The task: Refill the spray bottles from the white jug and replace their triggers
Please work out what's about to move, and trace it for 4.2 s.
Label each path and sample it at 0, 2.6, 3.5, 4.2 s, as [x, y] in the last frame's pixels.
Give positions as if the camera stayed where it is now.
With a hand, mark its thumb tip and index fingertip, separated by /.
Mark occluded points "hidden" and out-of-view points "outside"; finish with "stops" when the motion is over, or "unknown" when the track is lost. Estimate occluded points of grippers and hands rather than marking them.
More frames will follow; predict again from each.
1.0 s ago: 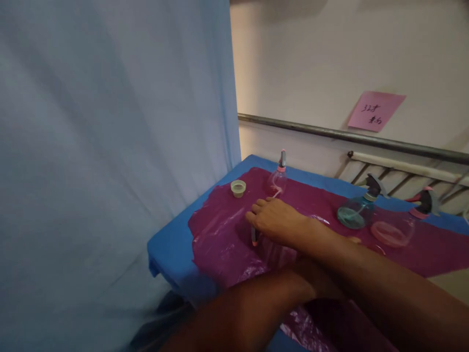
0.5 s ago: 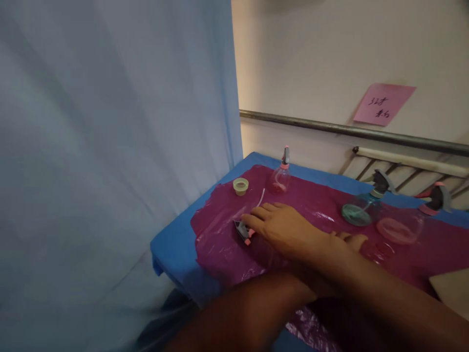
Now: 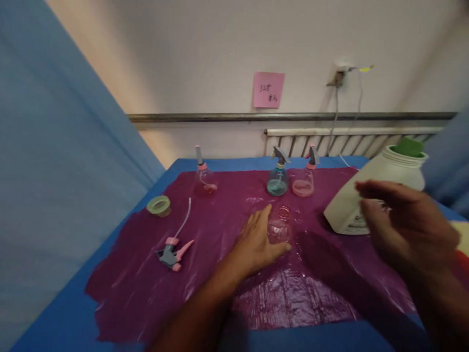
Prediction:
clear pink spray bottle: [278, 227] [259, 213] [253, 198] [258, 197]
white jug with green spout: [370, 193] [344, 200] hidden [336, 202]
left hand: [287, 247]/[273, 207] [266, 218]/[250, 195] [254, 215]/[247, 184] [249, 210]/[264, 180]
right hand: [360, 202]/[365, 181] [364, 179]/[362, 175] unknown

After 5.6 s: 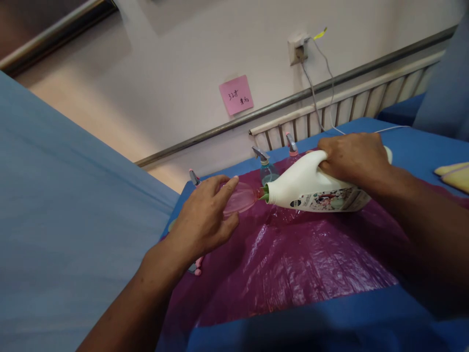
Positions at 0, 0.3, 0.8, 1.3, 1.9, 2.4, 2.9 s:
clear pink spray bottle: [239, 199] [240, 198] [241, 197] [242, 197] [242, 195] [244, 195] [250, 191]
left hand: [232, 211]/[242, 178] [233, 209]/[243, 178] [233, 209]/[244, 178] [233, 209]/[244, 179] [233, 208]/[244, 178] [233, 206]/[246, 176] [233, 201]/[252, 174]

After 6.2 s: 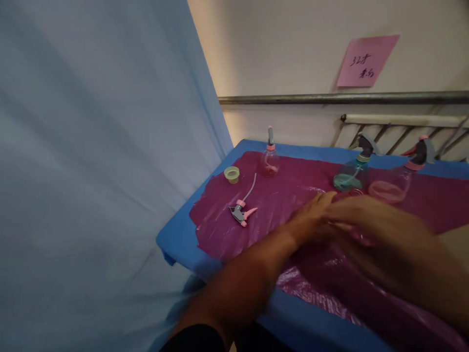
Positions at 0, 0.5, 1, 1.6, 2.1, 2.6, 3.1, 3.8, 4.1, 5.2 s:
pink and grey spray trigger: [240, 214] [240, 218] [384, 141] [367, 171] [367, 180] [361, 179] [361, 179] [356, 178] [363, 180] [362, 180]
clear pink spray bottle: hidden [347, 210] [338, 205] [337, 204] [340, 206] [338, 204] [344, 203] stops
right hand: [309, 231]/[302, 226] [241, 221]/[239, 212] [361, 155]/[372, 132] [358, 177]/[363, 167] [355, 190]/[350, 179] [351, 189]/[356, 181] [357, 186]/[374, 162] [350, 187]/[370, 159] [356, 188]/[373, 157] [351, 189]/[370, 161]

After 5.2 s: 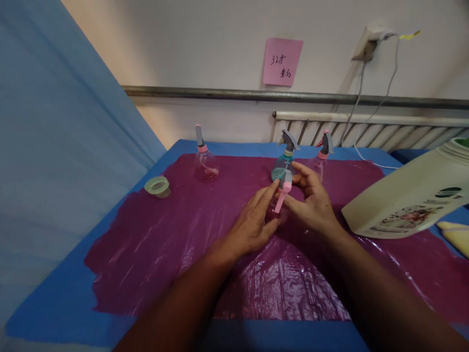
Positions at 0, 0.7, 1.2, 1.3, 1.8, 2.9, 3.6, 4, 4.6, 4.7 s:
pink and grey spray trigger: [287, 184] [285, 182] [283, 182] [283, 181] [281, 180] [265, 136] [237, 142] stops
clear pink spray bottle: [276, 209] [277, 209] [277, 209] [277, 209] [277, 209] [260, 176] [234, 171] stops
teal spray bottle: [281, 168] [281, 168] [281, 168] [281, 168] [281, 168] [281, 168] [281, 168] [281, 168] [284, 182] [284, 195]
green and grey spray trigger: [289, 141] [289, 141] [289, 141] [289, 141] [289, 141] [289, 141] [289, 141] [289, 141] [297, 150] [296, 158]
left hand: [281, 219]/[281, 180] [280, 220]/[282, 181] [281, 220]/[284, 184] [281, 220]/[284, 184] [278, 221]/[280, 182] [273, 215]/[273, 215] [270, 218]/[269, 219] [270, 214]/[269, 217] [270, 208]/[267, 192] [279, 214]/[269, 183]
right hand: [280, 194]/[291, 164] [283, 193]/[290, 163] [278, 194]/[291, 163] [281, 193]/[292, 161] [279, 194]/[289, 167] [263, 155]/[267, 142] [230, 154]/[238, 137] [280, 138]/[294, 116] [285, 164]/[293, 149] [284, 176]/[294, 156]

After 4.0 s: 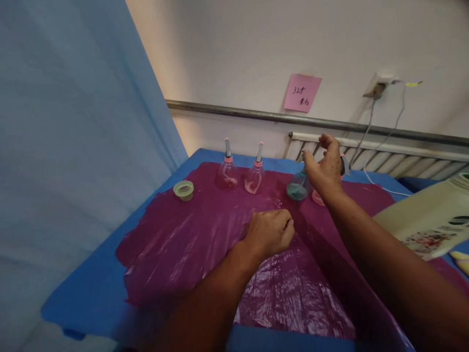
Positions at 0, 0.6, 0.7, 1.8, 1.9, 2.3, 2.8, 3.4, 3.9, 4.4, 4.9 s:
teal spray bottle: [298, 187] [304, 194] [304, 206] [293, 223] [292, 223] [292, 224] [293, 222] [293, 224] [293, 224] [294, 224] [300, 226]
green and grey spray trigger: [303, 156] [319, 166] [320, 174] [310, 197] [310, 197] [310, 196] [311, 196] [313, 196] [313, 196] [316, 197] [356, 175]
left hand: [290, 223]/[289, 226] [291, 217]/[289, 202] [300, 223]/[291, 194] [308, 235]/[303, 206] [308, 235]/[303, 206] [306, 238]/[292, 196] [308, 237]/[291, 191] [307, 238]/[292, 191] [308, 240]/[294, 192] [311, 241]/[294, 191] [312, 245]/[295, 194]
right hand: [303, 154]/[317, 137] [307, 178]/[314, 165] [308, 188]/[317, 172] [309, 214]/[321, 183] [307, 213]/[322, 184] [308, 212]/[323, 186] [309, 215]/[324, 183] [305, 212]/[319, 186] [307, 214]/[317, 183] [307, 215]/[317, 187] [338, 195]/[356, 170]

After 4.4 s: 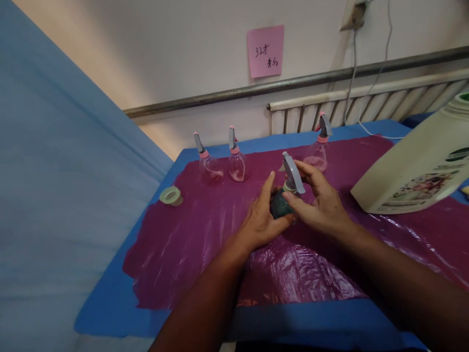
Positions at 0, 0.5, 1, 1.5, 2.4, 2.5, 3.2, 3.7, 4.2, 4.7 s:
white jug with green spout: [418, 164] [418, 164] [418, 164] [418, 164] [418, 164] [418, 164] [402, 163] [386, 158] [353, 159] [360, 164]
teal spray bottle: [281, 204] [288, 205] [291, 207] [294, 205] [278, 209] [280, 203] [282, 202] [283, 203] [282, 204] [276, 197]
green and grey spray trigger: [292, 174] [316, 144] [283, 127] [157, 266] [174, 245] stops
left hand: [297, 219]/[272, 172] [300, 222]/[275, 175] [304, 225]/[283, 178] [307, 228]/[286, 181] [288, 201]/[287, 189] [290, 216]/[283, 187] [287, 218]/[277, 183] [289, 216]/[278, 184] [288, 218]/[277, 185] [284, 210]/[267, 183]
right hand: [287, 195]/[291, 163] [303, 170]/[317, 137] [265, 185]/[255, 144] [177, 254]/[175, 258] [248, 215]/[230, 202] [299, 196]/[291, 177] [426, 159]/[426, 162] [427, 133]/[426, 135] [384, 128]/[382, 132] [385, 139]/[382, 139]

